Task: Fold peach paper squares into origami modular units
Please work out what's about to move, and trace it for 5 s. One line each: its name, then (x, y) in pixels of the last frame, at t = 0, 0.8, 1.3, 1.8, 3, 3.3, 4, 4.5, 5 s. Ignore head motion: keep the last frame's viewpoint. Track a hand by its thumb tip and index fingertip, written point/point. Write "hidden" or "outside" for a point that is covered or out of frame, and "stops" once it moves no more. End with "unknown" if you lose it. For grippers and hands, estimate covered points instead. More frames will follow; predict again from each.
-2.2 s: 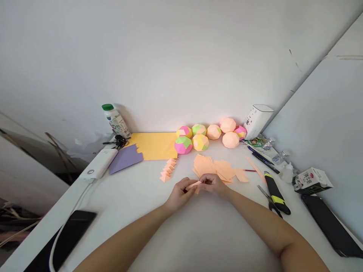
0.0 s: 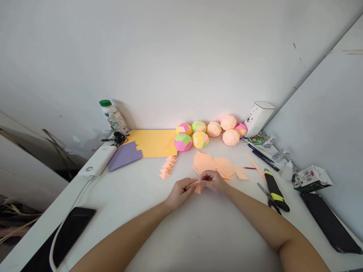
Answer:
left hand: (196, 184)/(202, 183) (196, 183)/(195, 177) (196, 183)/(196, 180) (196, 181)/(195, 183) (191, 179)/(189, 184) (194, 182)/(193, 181) (193, 182)/(192, 183) (196, 184)/(194, 187) (190, 183)/(188, 185)

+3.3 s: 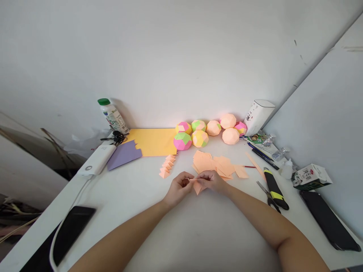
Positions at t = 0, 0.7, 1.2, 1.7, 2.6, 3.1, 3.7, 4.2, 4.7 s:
left hand: (193, 180)/(193, 179) (193, 180)/(192, 181) (196, 183)/(194, 186) (190, 182)/(188, 184) (188, 172)/(188, 176) (191, 175)/(190, 172) (189, 176)/(188, 170) (192, 180)/(192, 175) (195, 183)/(198, 176)
right hand: (198, 180)/(196, 182) (198, 181)/(198, 183) (198, 182)/(198, 184) (201, 180)/(202, 181) (202, 177)/(203, 178) (200, 176)/(200, 175) (200, 178)/(199, 177) (199, 179)/(197, 175) (198, 180)/(196, 179)

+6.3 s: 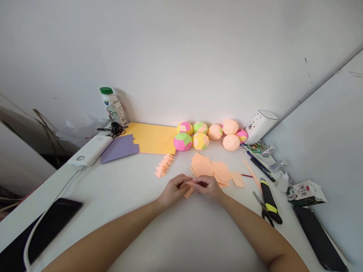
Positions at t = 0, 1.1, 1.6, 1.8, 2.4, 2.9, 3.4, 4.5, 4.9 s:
left hand: (189, 185)/(194, 181) (190, 184)/(192, 179) (190, 185)/(192, 180) (190, 185)/(191, 180) (191, 184)/(193, 179) (192, 184)/(192, 186) (191, 184)/(192, 188) (192, 185)/(194, 191) (193, 186)/(193, 191)
right hand: (194, 185)/(191, 184) (194, 185)/(192, 183) (194, 185)/(192, 184) (194, 185)/(192, 184) (193, 187)/(190, 186) (194, 185)/(191, 183) (194, 184)/(191, 185) (195, 186)/(195, 189) (195, 187)/(197, 191)

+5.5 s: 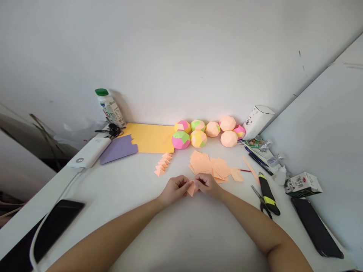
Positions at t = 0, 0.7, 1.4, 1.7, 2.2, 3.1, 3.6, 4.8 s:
peach origami paper square: (192, 188) (192, 187) (190, 178) stops
left hand: (193, 182)/(189, 188) (190, 180)/(187, 186) (188, 176)/(186, 182) (189, 179)/(187, 169) (190, 181)/(191, 177) (190, 181)/(192, 178) (191, 181)/(191, 177) (191, 181)/(195, 180)
right hand: (195, 181)/(196, 186) (195, 179)/(196, 185) (195, 179)/(197, 182) (196, 178)/(196, 175) (195, 178)/(193, 176) stops

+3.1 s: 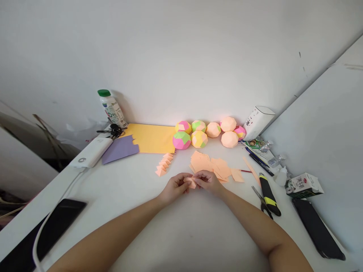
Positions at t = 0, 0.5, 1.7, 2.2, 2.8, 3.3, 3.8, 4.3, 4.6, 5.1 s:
left hand: (191, 181)/(193, 178) (192, 182)/(192, 178) (192, 181)/(196, 180) (192, 181)/(196, 183) (192, 182)/(195, 184) (192, 181)/(194, 187) (192, 181)/(194, 186) (193, 182)/(190, 188) (193, 182)/(183, 190) (188, 175)/(191, 187)
right hand: (195, 180)/(194, 179) (195, 181)/(194, 179) (194, 181)/(193, 179) (194, 181)/(193, 181) (194, 182)/(194, 182) (194, 183)/(194, 184) (194, 183)/(194, 186) (195, 183)/(194, 186) (195, 182)/(196, 185) (196, 180)/(195, 183)

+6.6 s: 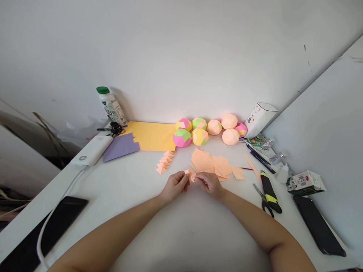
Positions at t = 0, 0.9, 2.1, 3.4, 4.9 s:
left hand: (190, 174)/(188, 184) (189, 172)/(186, 182) (192, 177)/(194, 182) (191, 183)/(194, 171) (193, 178)/(192, 185)

